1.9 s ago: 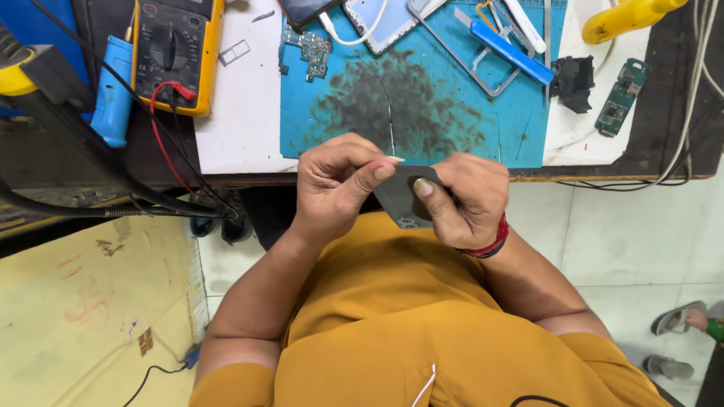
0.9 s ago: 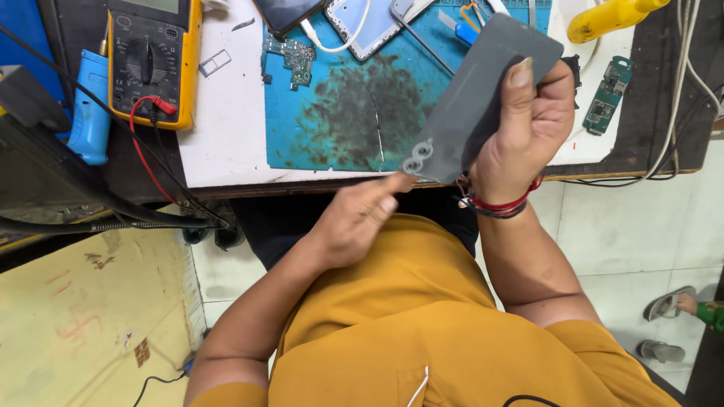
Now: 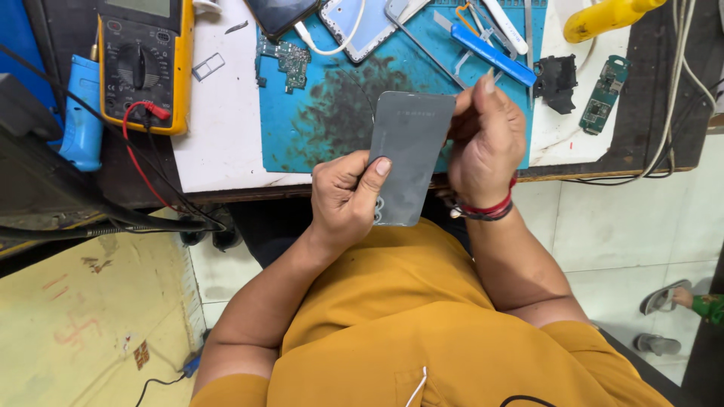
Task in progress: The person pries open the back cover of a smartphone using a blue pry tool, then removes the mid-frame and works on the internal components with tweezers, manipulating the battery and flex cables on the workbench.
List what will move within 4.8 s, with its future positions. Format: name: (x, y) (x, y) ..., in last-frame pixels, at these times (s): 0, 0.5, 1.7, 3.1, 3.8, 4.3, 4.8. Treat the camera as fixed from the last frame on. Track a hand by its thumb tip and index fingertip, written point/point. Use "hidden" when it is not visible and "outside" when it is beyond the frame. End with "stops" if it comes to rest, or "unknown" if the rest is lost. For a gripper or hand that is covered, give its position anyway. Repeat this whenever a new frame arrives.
purple phone back cover with grey inside: (405, 158) (400, 161) (393, 176) (377, 180) (355, 159) (355, 164) (344, 160)
blue utility knife: (490, 52) (490, 52) (490, 52) (490, 52) (469, 39) (433, 123) (401, 184)
left hand: (386, 159)/(386, 174) (379, 161)/(380, 177) (389, 156)/(386, 149) (357, 150)/(363, 145) (341, 110)/(356, 112) (343, 115)/(358, 116) (334, 116)/(353, 109)
right hand: (491, 83)/(460, 113) (454, 122)/(442, 110) (438, 137)/(422, 132) (421, 142)/(405, 138) (486, 62)/(484, 37) (435, 125)/(425, 108) (427, 164)/(402, 162)

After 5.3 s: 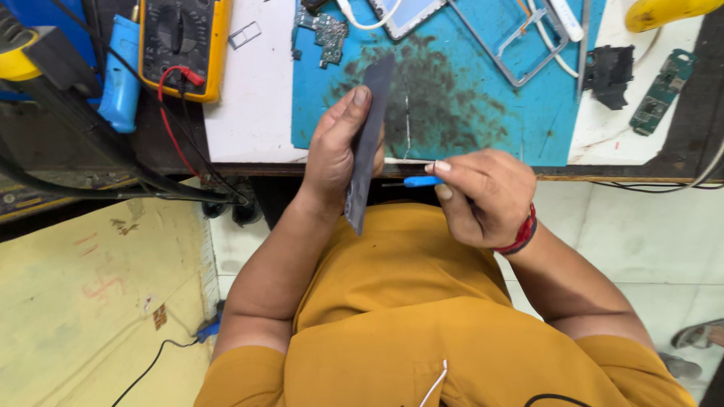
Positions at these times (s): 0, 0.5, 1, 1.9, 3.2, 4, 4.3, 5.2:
purple phone back cover with grey inside: (369, 142) (368, 141) (367, 144) (391, 151) (379, 142) (389, 154) (374, 132) (409, 140)
blue utility knife: (436, 181) (398, 161) (473, 99) (443, 184) (453, 189) (470, 126) (449, 203) (477, 169)
left hand: (359, 92)/(377, 111) (358, 79)/(393, 127) (377, 105)/(391, 140) (386, 103)/(401, 100) (370, 101)/(382, 93) (383, 114)/(394, 105) (364, 94)/(374, 89) (405, 167)/(405, 85)
right hand: (448, 177)/(445, 164) (353, 233)/(400, 138) (474, 108)/(475, 93) (430, 182)/(435, 167) (441, 180)/(447, 168) (461, 128)/(470, 110) (420, 231)/(430, 192) (450, 168)/(439, 147)

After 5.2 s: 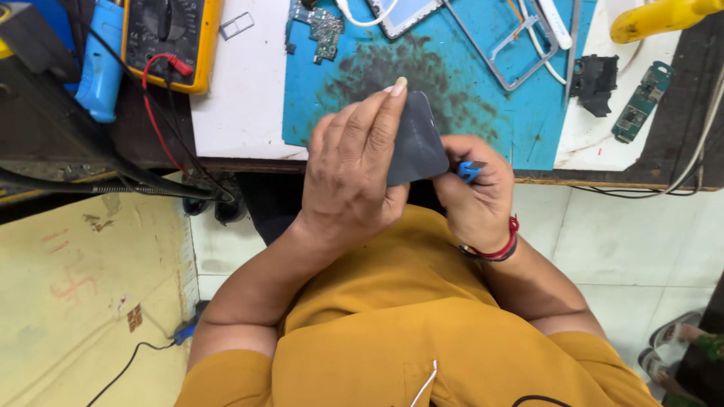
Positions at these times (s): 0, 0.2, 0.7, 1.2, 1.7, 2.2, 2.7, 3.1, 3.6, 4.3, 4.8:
purple phone back cover with grey inside: (402, 140) (387, 149) (382, 143) (359, 132) (347, 123) (366, 156) (365, 153) (353, 134) (394, 182) (386, 152) (377, 148)
blue utility knife: (468, 171) (470, 134) (472, 146) (456, 153) (429, 188) (438, 119) (445, 111) (432, 199) (477, 117) (458, 135) (437, 199)
left hand: (397, 167)/(400, 84) (375, 145)/(403, 90) (378, 134)/(401, 85) (399, 147)/(418, 131) (342, 82)/(343, 71) (365, 106)/(378, 112) (367, 96)/(381, 102) (352, 84)/(366, 91) (419, 180)/(411, 159) (401, 199)/(405, 101) (391, 199)/(400, 101)
right hand: (442, 169)/(431, 148) (468, 147)/(465, 128) (461, 152)/(467, 136) (423, 167)/(426, 164) (419, 198)/(404, 181) (435, 124)/(434, 109) (437, 124)/(437, 105) (413, 231)/(417, 194) (448, 132)/(441, 126) (451, 141)/(456, 130) (441, 193)/(443, 180)

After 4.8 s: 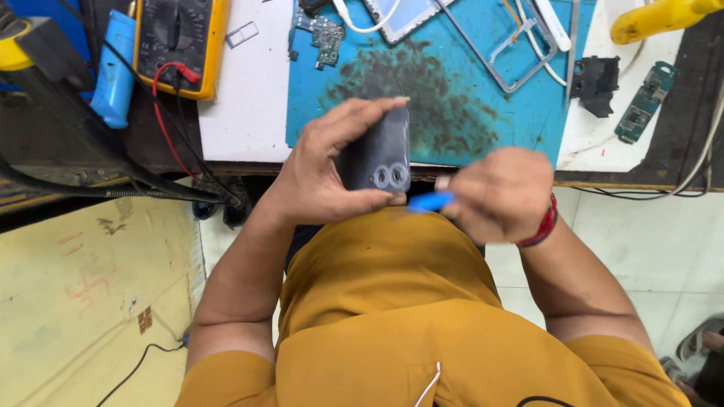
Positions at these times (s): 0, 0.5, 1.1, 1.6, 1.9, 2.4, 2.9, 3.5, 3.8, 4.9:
purple phone back cover with grey inside: (377, 150) (403, 181) (410, 159) (505, 66) outside stops
blue utility knife: (439, 201) (464, 136) (451, 152) (471, 62) outside (495, 68) (506, 93) (457, 108) (449, 113) (510, 117)
grey phone mid-frame with orange flex cable: (493, 32) (493, 32) (493, 32) (493, 32) (475, 17) (451, 88) (448, 87) (451, 89) stops
left hand: (393, 201)/(401, 104) (392, 221)/(425, 129) (352, 113)/(382, 103) (296, 104)/(340, 78) (320, 103)/(351, 95) (397, 130)/(365, 46) (411, 128)/(376, 27) (414, 138)/(376, 19) (414, 137)/(364, 16) (404, 126)/(386, 28)
right hand: (443, 195)/(445, 182) (442, 169)/(450, 150) (433, 160)/(440, 154) unknown

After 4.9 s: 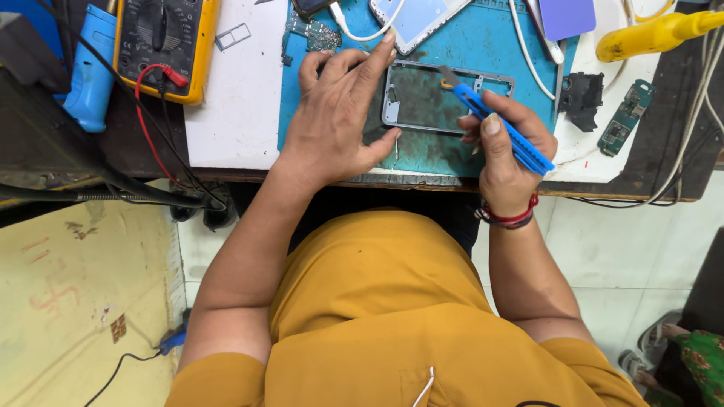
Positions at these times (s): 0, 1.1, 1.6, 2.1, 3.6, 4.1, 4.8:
blue utility knife: (500, 127) (512, 127) (498, 137) (504, 129) (418, 189) (423, 182) (433, 172)
grey phone mid-frame with orange flex cable: (448, 101) (438, 116) (440, 117) (440, 116) (434, 106) stops
left hand: (395, 132)/(381, 36) (417, 177)/(384, 115) (416, 175)/(384, 118) (418, 176)/(383, 117) (407, 175)/(358, 92) (415, 179)/(356, 91) (411, 179)/(352, 90)
right hand: (488, 119)/(486, 100) (492, 105)/(506, 88) (477, 112)/(483, 99) (478, 109)/(482, 100) (398, 171)/(402, 158) (406, 163)/(411, 150) (408, 159)/(412, 144)

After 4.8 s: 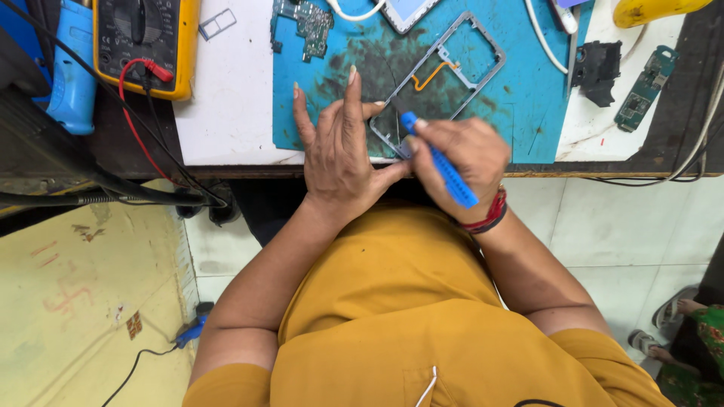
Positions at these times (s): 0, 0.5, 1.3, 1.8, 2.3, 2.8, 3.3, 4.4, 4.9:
blue utility knife: (438, 158) (431, 177) (451, 143) (419, 173) (495, 106) (527, 82) (525, 129) (477, 137) (434, 137)
grey phone mid-frame with orange flex cable: (438, 85) (435, 84) (444, 88) (444, 87) (441, 88) (440, 85) (438, 84) (437, 94) (443, 103)
left hand: (415, 166)/(348, 75) (416, 170)/(348, 74) (423, 161)/(343, 79) (415, 155)/(348, 76) (419, 153)/(355, 77) (417, 153)/(360, 82) (420, 153)/(363, 85) (398, 125)/(398, 22) (400, 150)/(357, 32)
right hand: (411, 145)/(415, 130) (405, 170)/(401, 154) (416, 141)/(420, 123) (404, 153)/(402, 139) (460, 92)/(467, 79) (498, 62)/(506, 51) (503, 101)/(519, 80) (458, 121)/(469, 103) (413, 128)/(416, 112)

